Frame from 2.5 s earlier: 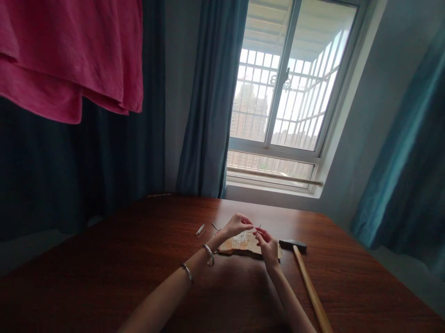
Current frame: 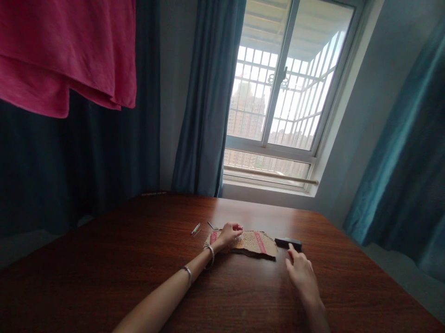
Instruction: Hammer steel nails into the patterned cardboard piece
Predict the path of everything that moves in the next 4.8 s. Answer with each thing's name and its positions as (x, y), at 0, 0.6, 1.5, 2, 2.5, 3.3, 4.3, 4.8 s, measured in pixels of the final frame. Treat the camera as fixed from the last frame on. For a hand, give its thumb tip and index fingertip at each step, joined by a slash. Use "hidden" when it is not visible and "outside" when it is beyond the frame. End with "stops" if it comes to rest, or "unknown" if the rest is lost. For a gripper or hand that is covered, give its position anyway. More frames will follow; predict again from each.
wooden-handled hammer: (295, 257) (299, 269) (261, 247) (261, 246) (260, 247) (259, 245) (269, 248) (306, 269)
right hand: (289, 258)/(287, 251) (303, 289)/(303, 293) (269, 261)/(270, 272) (269, 261)/(269, 273) (268, 261)/(267, 271) (267, 260)/(264, 267) (276, 267)/(272, 272) (312, 294)/(314, 285)

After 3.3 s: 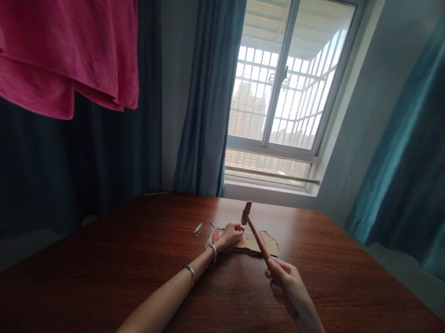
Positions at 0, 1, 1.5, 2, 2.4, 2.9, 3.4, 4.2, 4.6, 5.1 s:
wooden-handled hammer: (261, 244) (271, 247) (308, 269) stops
steel nail: (212, 225) (212, 225) (212, 225) (212, 225) (212, 225) (212, 225) (212, 225) (213, 226) (238, 210) (251, 218)
left hand: (243, 232)/(244, 232) (243, 232)/(245, 232) (242, 233)/(244, 233) (242, 233)/(244, 232) (241, 234)/(244, 231) (242, 235)/(244, 233) (222, 219)/(220, 220) (213, 229)/(214, 223) (237, 211)/(236, 213) (251, 219)/(251, 221)
right hand: (269, 259)/(266, 266) (278, 266)/(274, 271) (315, 293)/(316, 284) (316, 304)/(318, 290) (319, 302)/(316, 288) (319, 304)/(318, 290) (318, 303)/(317, 292) (274, 247)/(272, 241) (256, 220)/(253, 218) (252, 217)/(249, 217)

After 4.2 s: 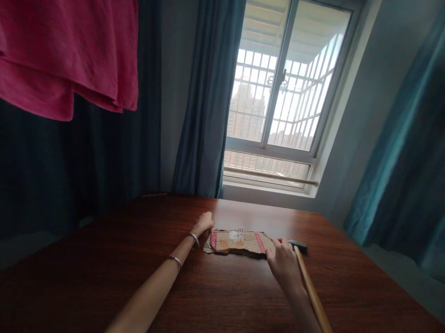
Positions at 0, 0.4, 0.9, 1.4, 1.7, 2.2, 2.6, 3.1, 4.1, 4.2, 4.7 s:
wooden-handled hammer: (306, 275) (306, 275) (306, 275) (306, 275) (306, 275) (306, 275) (306, 275) (306, 275) (293, 257) (291, 255) (263, 246)
steel nail: (211, 228) (236, 211) (249, 219) (244, 230) (244, 232) stops
left hand: (211, 230)/(212, 225) (235, 212)/(235, 214) (249, 220)/(249, 222) (236, 217)/(238, 217) (240, 222)/(240, 220) (246, 231)/(244, 230) (246, 232)/(245, 232) (244, 233)/(245, 232) stops
right hand: (271, 248)/(270, 242) (254, 221)/(251, 219) (250, 218)/(247, 218) (246, 227)/(244, 228) (246, 229)/(244, 230) (245, 234)/(243, 235) (245, 235)/(242, 236) (264, 244)/(263, 241) unknown

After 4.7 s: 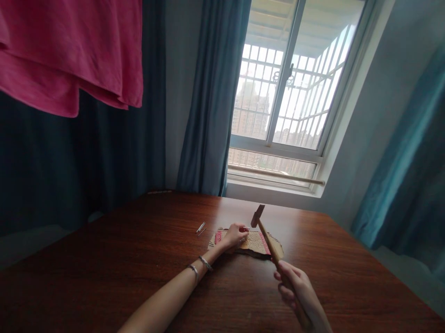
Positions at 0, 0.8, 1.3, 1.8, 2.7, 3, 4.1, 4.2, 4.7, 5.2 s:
wooden-handled hammer: (270, 247) (268, 247) (266, 248) (268, 247) (273, 246) (297, 254) (302, 265) stops
right hand: (280, 261)/(277, 272) (276, 258)/(274, 269) (275, 258)/(273, 269) (276, 259)/(275, 270) (282, 260)/(281, 272) (298, 274)/(299, 271) (308, 285)/(307, 276) (310, 286)/(308, 276) (312, 290)/(312, 280) (259, 237)/(255, 236)

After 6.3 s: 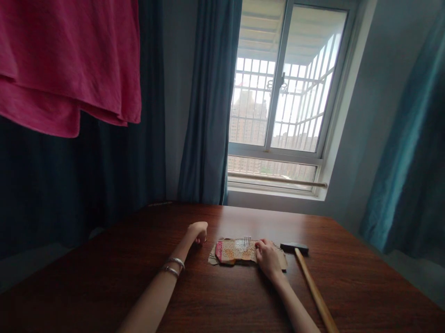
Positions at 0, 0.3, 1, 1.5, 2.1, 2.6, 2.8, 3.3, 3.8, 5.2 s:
wooden-handled hammer: (307, 277) (307, 277) (307, 277) (307, 277) (307, 277) (307, 277) (307, 277) (307, 277) (307, 277) (270, 253)
steel nail: (206, 238) (207, 238) (251, 237) (254, 238) (252, 241) stops
right hand: (260, 248)/(256, 248) (260, 248)/(255, 247) (253, 239)/(250, 237) (257, 235)/(255, 235) (255, 238)/(252, 238) (254, 240)/(251, 241) (254, 242)/(251, 244) (255, 244)/(251, 245) (289, 259)/(287, 253) (282, 274)/(281, 285)

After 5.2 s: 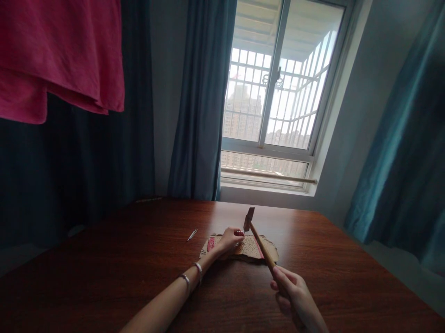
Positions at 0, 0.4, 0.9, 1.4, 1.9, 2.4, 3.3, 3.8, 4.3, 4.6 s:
wooden-handled hammer: (263, 249) (262, 250) (262, 248) (260, 248) (259, 247) (283, 254) (300, 270) (298, 269) stops
left hand: (244, 238)/(245, 238) (243, 238)/(245, 238) (243, 238)/(245, 238) (243, 239)/(245, 238) (243, 238)/(246, 238) (242, 239)/(245, 239) (242, 239)/(245, 240) (242, 239)/(245, 238) (220, 219)/(219, 220) (193, 232)/(190, 230)
right hand: (274, 268)/(273, 279) (275, 269)/(274, 280) (274, 268)/(271, 278) (273, 267)/(269, 276) (272, 266)/(269, 276) (291, 279)/(288, 275) (311, 292)/(309, 285) (308, 295)/(310, 284) (265, 239)/(262, 236) (261, 234)/(259, 234)

